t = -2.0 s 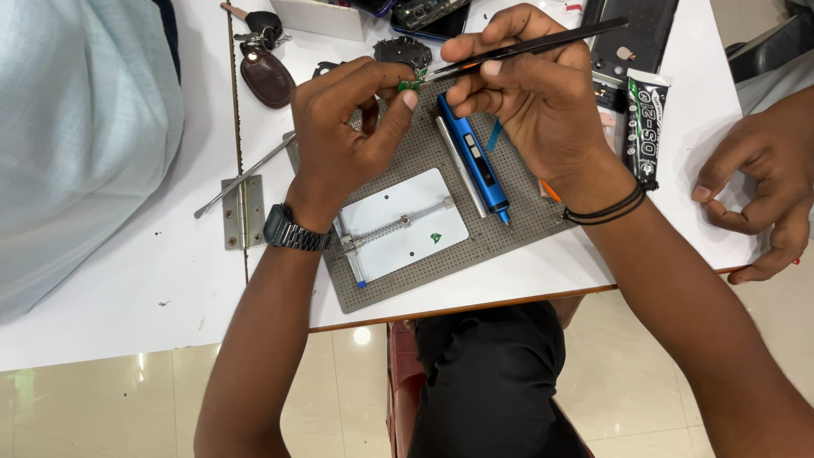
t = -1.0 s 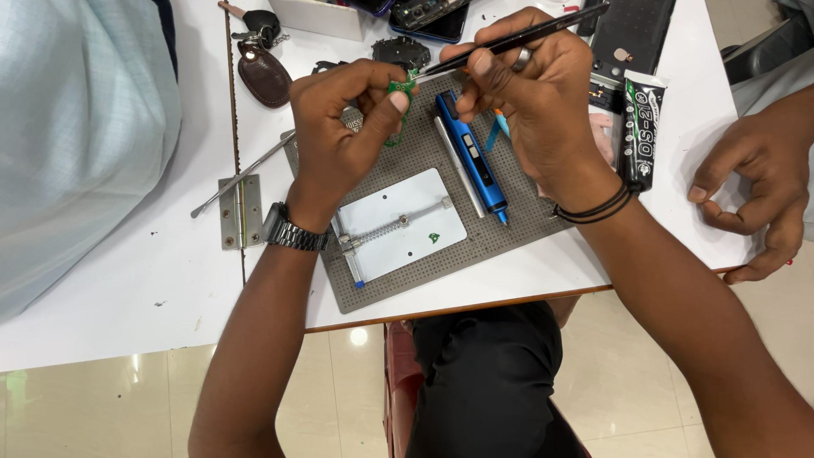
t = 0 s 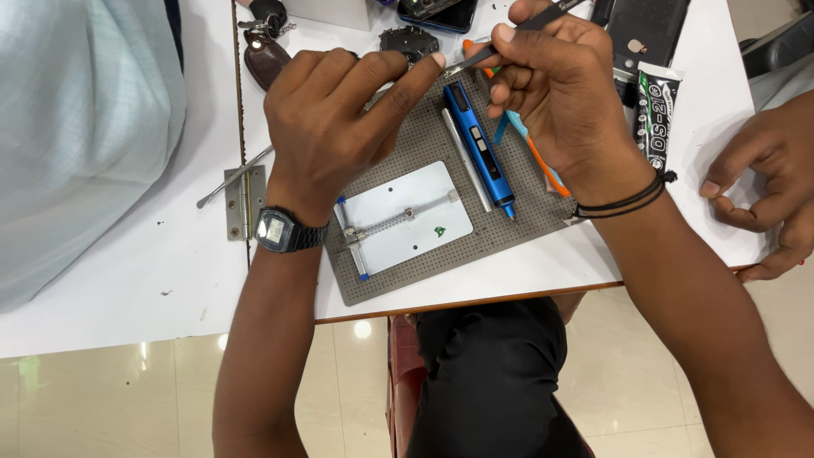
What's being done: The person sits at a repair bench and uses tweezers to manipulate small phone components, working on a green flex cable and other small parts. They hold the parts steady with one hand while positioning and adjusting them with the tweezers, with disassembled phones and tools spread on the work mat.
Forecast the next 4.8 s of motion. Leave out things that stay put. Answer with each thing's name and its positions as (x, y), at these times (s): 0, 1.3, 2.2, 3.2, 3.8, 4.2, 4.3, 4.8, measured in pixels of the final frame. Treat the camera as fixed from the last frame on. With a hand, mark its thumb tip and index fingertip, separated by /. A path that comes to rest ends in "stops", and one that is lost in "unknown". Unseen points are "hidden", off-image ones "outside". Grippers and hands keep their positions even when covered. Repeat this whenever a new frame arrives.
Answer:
small green circuit board: hidden (400, 45) (398, 63) (395, 61) (397, 60) (395, 60) (397, 62) (394, 70)
black tweezers: (521, 32) (523, 16) (544, 53) (534, 54) (528, 51) (528, 51) (534, 54) (530, 75)
left hand: (397, 75)/(435, 59) (401, 57)/(392, 55) (397, 69)/(399, 71) (389, 68)/(395, 72) (396, 69)/(398, 69) (396, 71)/(399, 71) (397, 73)/(400, 74) (392, 77)/(397, 82)
right hand: (510, 33)/(509, 16) (505, 29)/(498, 12) (486, 60)/(505, 50) (485, 59)/(480, 54) (485, 53)/(478, 38) (480, 56)/(476, 45) (483, 54)/(480, 45) (472, 75)/(482, 59)

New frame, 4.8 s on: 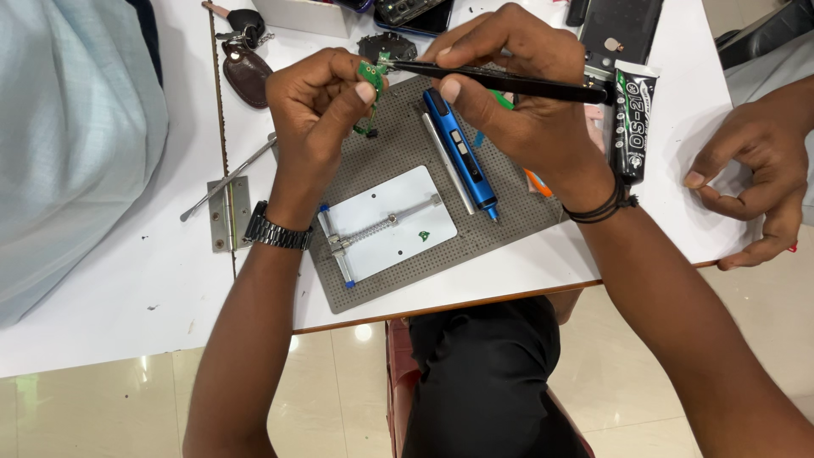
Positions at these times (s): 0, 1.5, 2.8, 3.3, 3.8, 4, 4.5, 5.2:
small green circuit board: (370, 78) (393, 79) (374, 61) (375, 70) (356, 63) (371, 69) (361, 66) (366, 50)
black tweezers: (502, 80) (477, 60) (491, 49) (494, 51) (503, 47) (502, 49) (510, 44) (517, 36)
left hand: (368, 85)/(375, 89) (406, 84)/(399, 68) (394, 78)/(390, 61) (395, 85)/(390, 72) (382, 75)/(374, 64) (392, 83)/(386, 69) (387, 76)/(382, 66) (384, 61)/(381, 44)
right hand: (445, 82)/(455, 66) (473, 49)/(482, 54) (483, 38)/(477, 52) (474, 48)/(473, 54) (482, 40)/(481, 56) (477, 45)/(476, 58) (492, 35)/(483, 52) (503, 29)/(492, 47)

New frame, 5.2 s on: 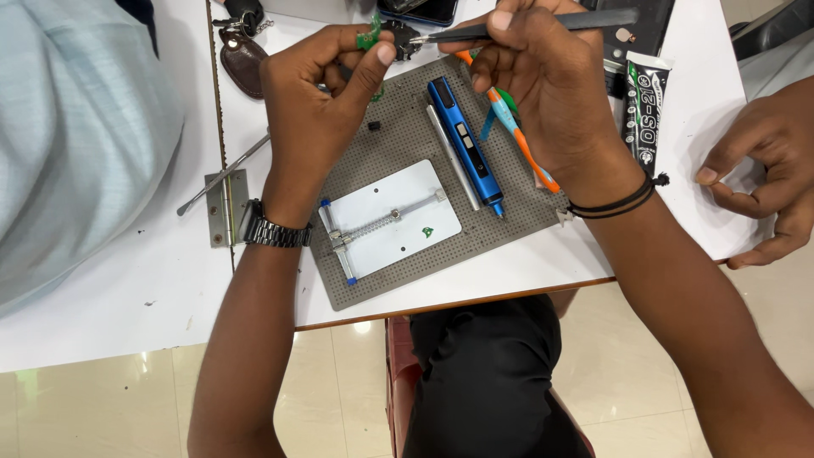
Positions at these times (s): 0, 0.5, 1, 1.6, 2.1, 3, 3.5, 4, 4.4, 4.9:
small green circuit board: (369, 39) (376, 50) (376, 47) (373, 46) (372, 31) (389, 41) (384, 46) (377, 91) (378, 78) (368, 46)
black tweezers: (528, 25) (522, 30) (483, 85) (509, 20) (507, 13) (506, 15) (491, 49) (480, 75) (473, 93) (470, 70)
left hand: (388, 51)/(385, 33) (395, 59)/(382, 51) (390, 52)/(384, 50) (382, 28)/(405, 34) (387, 11)/(413, 24) (410, 11)/(431, 30) (393, 20)/(414, 36) (379, 51)/(379, 86) (379, 50)/(394, 66) (380, 47)/(380, 53)
right hand: (513, 18)/(501, 38) (493, 25)/(491, 38) (431, 70)/(460, 54) outside outside outside (398, 20)/(430, 11) unknown

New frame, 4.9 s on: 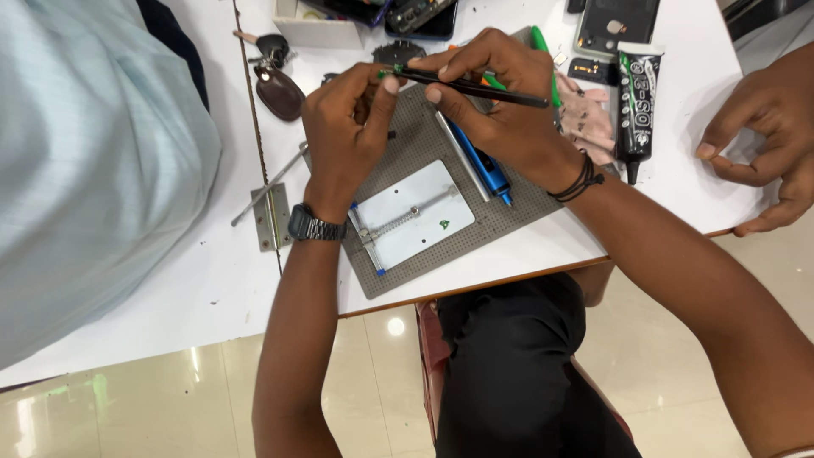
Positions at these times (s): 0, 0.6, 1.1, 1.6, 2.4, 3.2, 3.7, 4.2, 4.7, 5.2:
small green circuit board: (388, 74) (391, 68) (384, 76) (386, 70) (391, 53) (391, 61) (394, 61) (387, 61) (393, 65) (374, 57)
black tweezers: (473, 88) (492, 52) (485, 60) (488, 54) (494, 42) (506, 30) (502, 37) (511, 31) (504, 36) (502, 36)
left hand: (398, 75)/(398, 77) (407, 76)/(385, 38) (399, 70)/(382, 61) (402, 69)/(383, 57) (400, 60)/(386, 33) (404, 67)/(391, 41) (406, 71)/(394, 46) (404, 71)/(391, 47) (410, 74)/(393, 44) (404, 39)/(398, 24)
right hand: (418, 85)/(439, 71) (427, 23)/(447, 21) (413, 29)/(429, 19) (412, 20)/(426, 13) (420, 14)/outside outside (427, 3)/(434, 1) outside (428, 7)/outside (428, 5)/outside

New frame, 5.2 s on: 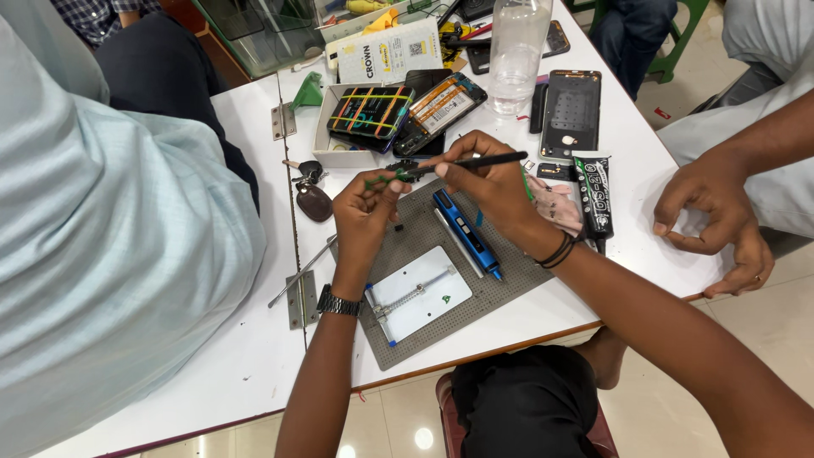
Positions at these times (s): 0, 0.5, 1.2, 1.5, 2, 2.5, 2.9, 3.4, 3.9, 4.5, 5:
black tweezers: (473, 163) (448, 204) (449, 202) (450, 201) (455, 191) (456, 188) (456, 189) (456, 189) (455, 202) (452, 208) (460, 198)
left hand: (406, 167)/(403, 156) (388, 162)/(388, 157) (395, 169)/(395, 166) (400, 173)/(398, 169) (390, 168)/(388, 164) (391, 169)/(389, 167) (393, 169)/(391, 167) (396, 172)/(393, 170) (403, 177)/(400, 170) (407, 181)/(401, 173) (406, 187)/(397, 178)
right hand: (419, 148)/(431, 142) (419, 199)/(427, 190) (424, 201)/(429, 192) (425, 202)/(430, 191) (420, 191)/(422, 173) (418, 184)/(417, 167) (416, 184)/(416, 168) (418, 186)/(418, 169) (417, 197)/(421, 175) (423, 202)/(426, 183) (423, 186)/(422, 171)

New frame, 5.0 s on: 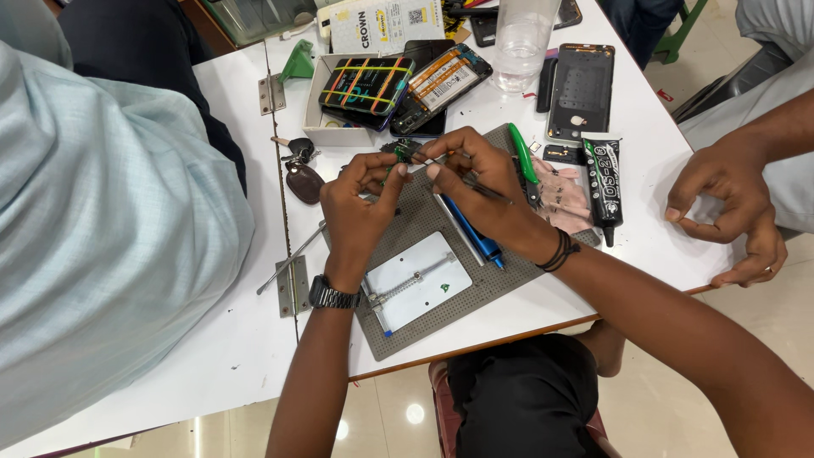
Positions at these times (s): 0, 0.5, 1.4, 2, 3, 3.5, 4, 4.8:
small green circuit board: (398, 155) (389, 154) (399, 156) (401, 156) (383, 150) (384, 155) (383, 159) (381, 163)
black tweezers: (463, 179) (454, 186) (469, 166) stops
left hand: (405, 166)/(394, 157) (394, 165)/(386, 159) (400, 168)/(391, 157) (399, 168)/(392, 156) (372, 159)/(372, 142) (368, 164)/(373, 146) (363, 170)/(374, 146) (385, 166)/(375, 149)
right hand: (423, 166)/(423, 149) (418, 177)/(424, 156) (425, 149)/(422, 138) (423, 149)/(425, 133) (439, 144)/(435, 141) (436, 155)/(429, 152) (441, 153)/(432, 154) (434, 159)/(425, 158)

